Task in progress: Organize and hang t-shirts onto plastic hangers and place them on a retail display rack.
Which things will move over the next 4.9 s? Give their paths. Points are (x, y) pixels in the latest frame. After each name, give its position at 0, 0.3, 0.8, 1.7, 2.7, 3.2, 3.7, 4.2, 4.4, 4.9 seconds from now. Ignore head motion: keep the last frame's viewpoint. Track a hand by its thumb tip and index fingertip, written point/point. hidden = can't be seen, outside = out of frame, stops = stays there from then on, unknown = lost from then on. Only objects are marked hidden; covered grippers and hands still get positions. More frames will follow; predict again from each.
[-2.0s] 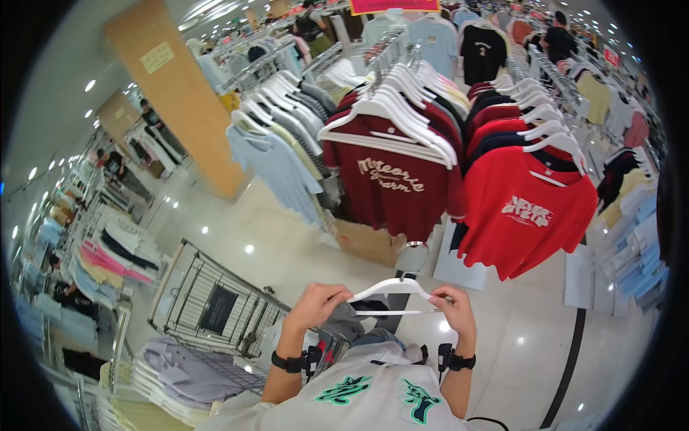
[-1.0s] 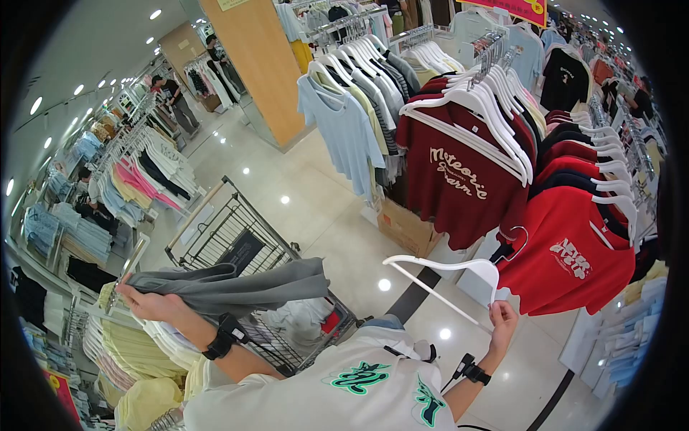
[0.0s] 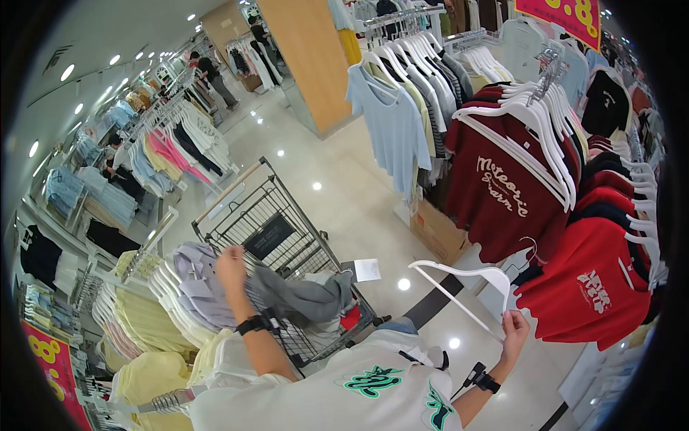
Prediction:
gray t-shirt: (296, 295) (311, 293) (311, 302) stops
white plastic hanger: (476, 283) (484, 289) (516, 236) (526, 126) (522, 119) (523, 140) hidden hidden hidden hidden
maroon printed t-shirt: (502, 194) (502, 194) (502, 194) (502, 194) (502, 194) (502, 194) (497, 193) (540, 209) (542, 236) (499, 343)
white plastic hanger: hidden hidden hidden hidden hidden hidden (538, 127) (576, 131) (591, 181) (508, 329)
left hand: (251, 246)/(251, 250) (352, 283)/(337, 279) (357, 287)/(360, 291) (357, 287)/(354, 291) (353, 287)/(358, 299) (350, 289)/(368, 301) (355, 287)/(360, 294) (366, 302)/(361, 302) (366, 304)/(361, 304) (372, 305)/(357, 310)
right hand: (507, 310)/(504, 314) (509, 317)/(507, 318) (549, 267)/(547, 271) (555, 155)/(555, 163) (546, 150)/(547, 152) (585, 168)/(587, 170) (557, 165)/(560, 163) (603, 180)/(604, 182) (603, 251)/(600, 256) (514, 352)/(505, 365)

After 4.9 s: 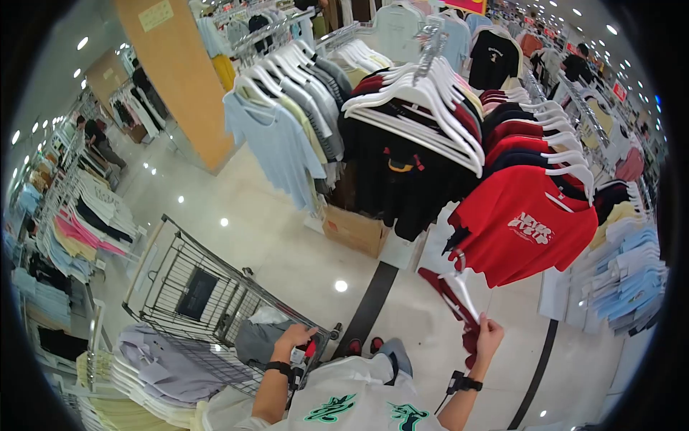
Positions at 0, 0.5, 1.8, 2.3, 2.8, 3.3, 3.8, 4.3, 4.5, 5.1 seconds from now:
maroon printed t-shirt: (456, 307) (388, 327) (347, 303) (321, 312) (300, 316) (245, 302) (192, 338) (257, 331) (251, 325) (251, 325)
white plastic hanger: (461, 293) (370, 295) (361, 290) (349, 271) (351, 306) (374, 281) (392, 253) (389, 255) (389, 258) (381, 258)
left hand: (318, 321)/(306, 330) (339, 306)/(336, 298) (315, 302)/(304, 298) (308, 296)/(307, 292) (311, 309)/(308, 308) (175, 296)/(182, 298) (119, 356)/(116, 337) (226, 294)/(228, 295) (280, 305)/(284, 305) (263, 317)/(267, 316)
right hand: (477, 311)/(473, 324) (421, 303)/(421, 306) (411, 290)/(415, 280) (396, 298)/(392, 291) (379, 307)/(383, 296) (403, 295)/(405, 298) (412, 286)/(418, 302) (410, 289)/(418, 307) (412, 289)/(419, 307) (403, 287)/(412, 304)

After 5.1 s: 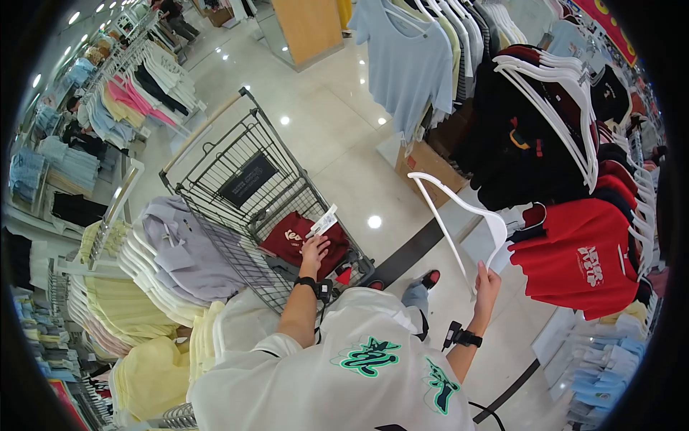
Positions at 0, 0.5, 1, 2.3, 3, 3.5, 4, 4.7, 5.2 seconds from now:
white plastic hanger: (474, 221) (472, 219) (528, 165) (540, 78) hidden hidden hidden hidden hidden
bunch of empty white hangers: (558, 95) (558, 95) (558, 95) (558, 95) (568, 115) (558, 102) (563, 114) (553, 113) (559, 108)
left hand: (317, 232)/(322, 233) (301, 244)/(304, 243) (347, 220)/(326, 205) (484, 84)/(478, 57) (584, 94)/(576, 72) (583, 89)/(571, 65) (581, 101)/(570, 69) (561, 96)/(561, 79) (560, 89)/(558, 76)
right hand: (482, 259)/(481, 279) (483, 260)/(479, 275) (558, 207)/(552, 212) (559, 125)/(557, 135) (587, 139)/(607, 130) (577, 135)/(592, 111) (580, 144)/(594, 120) (580, 145)/(591, 135) (575, 135)/(586, 133)

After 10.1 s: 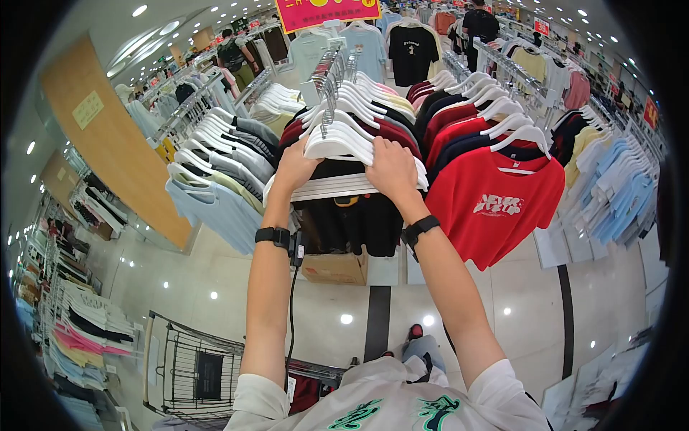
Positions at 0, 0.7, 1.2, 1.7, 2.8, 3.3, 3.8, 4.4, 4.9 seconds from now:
left hand: (323, 152)/(320, 132) (320, 153)/(309, 140) (320, 154)/(308, 142) (318, 153)/(307, 143) (316, 150)/(308, 139) (311, 150)/(306, 139) (312, 151)/(308, 137) (315, 148)/(311, 133) (308, 148)/(306, 140)
right hand: (374, 159)/(377, 147) (357, 157)/(371, 147) (356, 157)/(368, 147) (356, 156)/(369, 146) (367, 159)/(371, 147) (369, 153)/(372, 143) (366, 150)/(370, 141) (368, 152)/(372, 144) (366, 158)/(370, 148)

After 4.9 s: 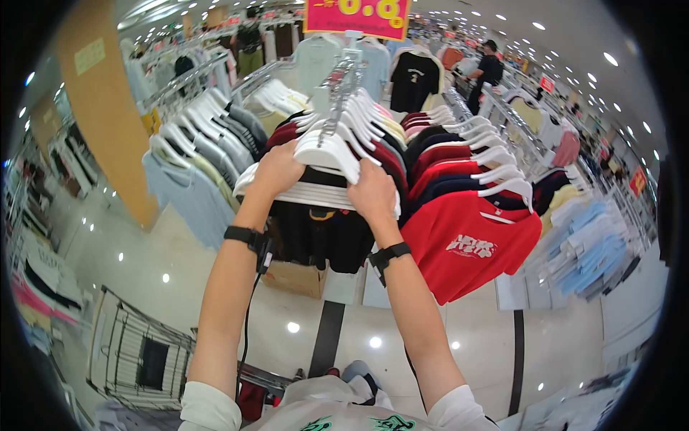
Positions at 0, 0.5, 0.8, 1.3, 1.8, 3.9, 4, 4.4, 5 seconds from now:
bunch of empty white hangers: (325, 163) (330, 155) (334, 161) (328, 159) (326, 165) hidden (319, 176) (329, 162) (324, 152)

